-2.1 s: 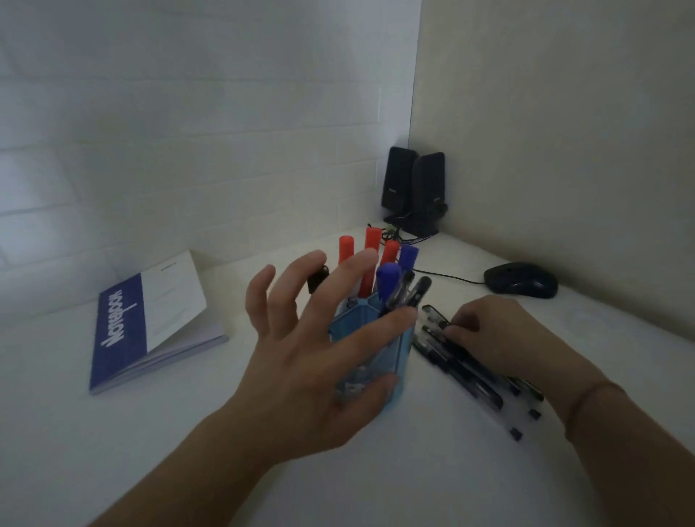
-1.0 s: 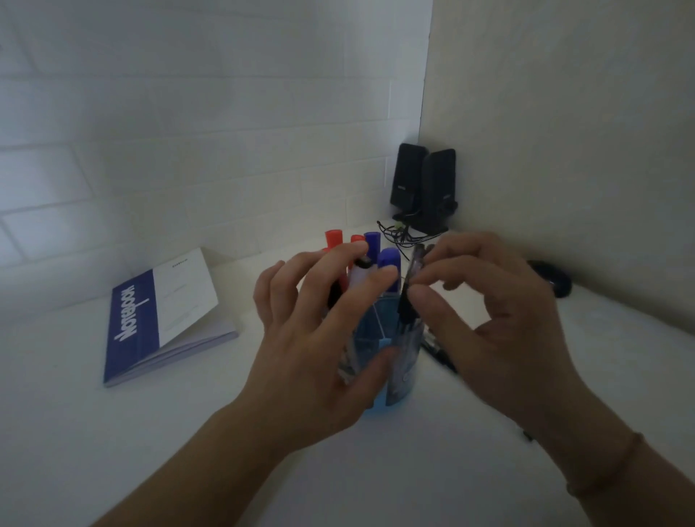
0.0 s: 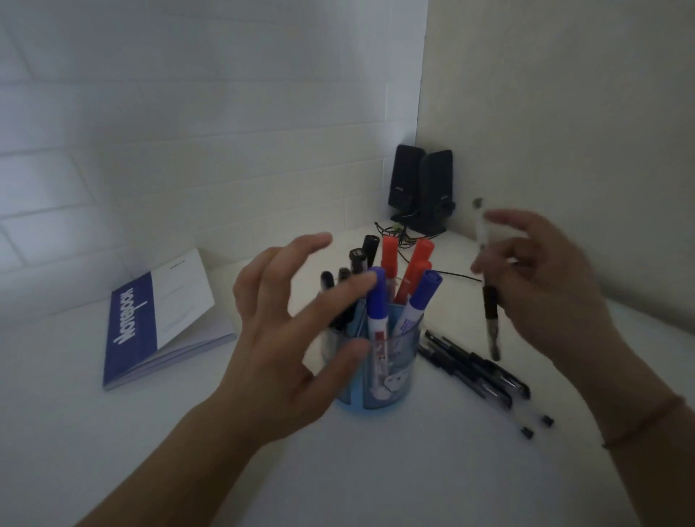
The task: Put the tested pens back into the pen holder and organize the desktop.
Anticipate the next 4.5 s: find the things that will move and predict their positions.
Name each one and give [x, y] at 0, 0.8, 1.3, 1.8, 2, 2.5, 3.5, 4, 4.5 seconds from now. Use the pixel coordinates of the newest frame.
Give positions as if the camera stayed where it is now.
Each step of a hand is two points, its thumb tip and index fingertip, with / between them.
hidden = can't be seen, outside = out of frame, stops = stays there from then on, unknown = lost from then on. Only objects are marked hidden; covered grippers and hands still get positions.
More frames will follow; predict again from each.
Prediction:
black gel pen: [488, 280] [521, 237] [423, 289] [366, 321] hidden hidden hidden hidden hidden
black gel pen: [486, 366] [486, 366] [486, 366] [486, 366] [486, 366] [474, 325] [460, 269] [399, 327] [399, 327]
black gel pen: [486, 376] [486, 376] [486, 376] [486, 376] [486, 376] [486, 376] [486, 376] [486, 376] [484, 360]
left hand: [366, 326]/[367, 268] [371, 323]/[324, 239] [355, 306]/[320, 246] [345, 305]/[320, 252] [342, 299]/[321, 249] [339, 315]/[317, 250] [340, 310]/[339, 300] [344, 316]/[327, 272] [348, 321]/[326, 258]
right hand: [481, 250]/[481, 217] [532, 220]/[530, 190] [433, 271]/[437, 262] [390, 306]/[376, 285] [457, 273]/[451, 266] [475, 324]/[484, 331] [458, 263]/[519, 182] [455, 300]/[448, 289] [459, 340]/[467, 341]

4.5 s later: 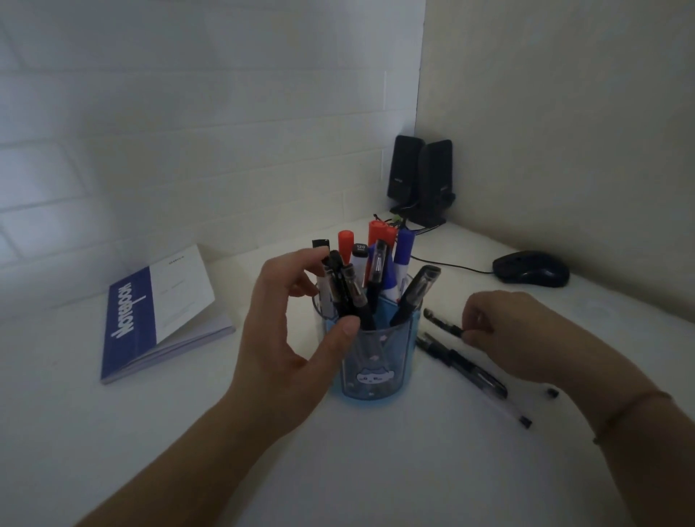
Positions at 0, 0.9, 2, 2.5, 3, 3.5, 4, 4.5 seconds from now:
black gel pen: [483, 350] [380, 302] hidden hidden hidden hidden hidden hidden
black gel pen: [464, 364] hidden [457, 375] [492, 232] [503, 236] [382, 306] hidden hidden
left hand: [345, 312]/[322, 248] [342, 311]/[323, 247] [371, 309]/[320, 243] [340, 289]/[331, 298] [357, 302]/[352, 291] [358, 308]/[351, 276] [346, 307]/[332, 278] [363, 316]/[349, 260]
right hand: [458, 331]/[467, 331] [407, 296]/[400, 301] [435, 355]/[461, 363] [517, 225]/[504, 240] outside [403, 270]/[396, 230] [388, 247]/[393, 226] [411, 278]/[378, 217]

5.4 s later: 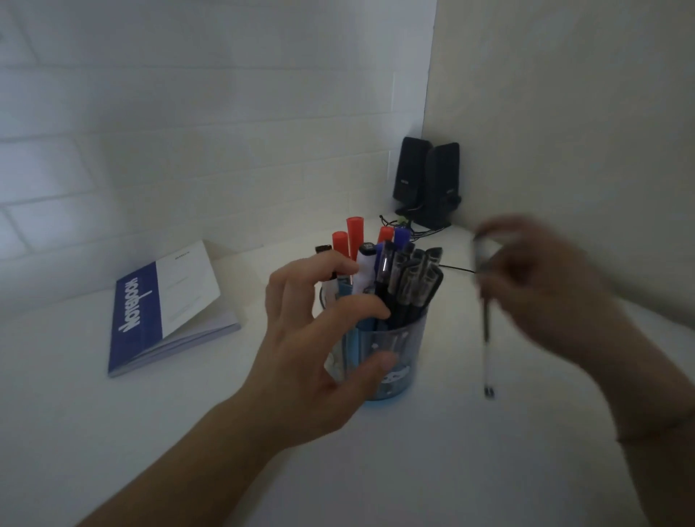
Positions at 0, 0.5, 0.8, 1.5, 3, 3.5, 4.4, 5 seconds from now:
blue translucent pen holder: [377, 343] [377, 344] [375, 345] [379, 321] [347, 261] [316, 206] [317, 215] [317, 215]
blue and white notebook: [166, 308] [166, 308] [166, 308] [166, 308] [166, 308] [166, 308] [192, 310] [234, 275]
black gel pen: [484, 310] [428, 279] [394, 300] hidden hidden hidden hidden hidden
left hand: [396, 340]/[383, 305] [381, 330]/[341, 259] [389, 343]/[328, 251] [346, 300]/[307, 239] [334, 264]/[314, 243] [347, 236]/[343, 206] [208, 338]/[231, 296] [232, 297]/[220, 269]
right hand: [472, 273]/[473, 240] [437, 250]/[477, 198] [420, 292]/[398, 263] [360, 359]/[384, 277] [332, 281]/[360, 222] [314, 220]/[330, 209] [247, 327]/[251, 309] [279, 277]/[288, 263]

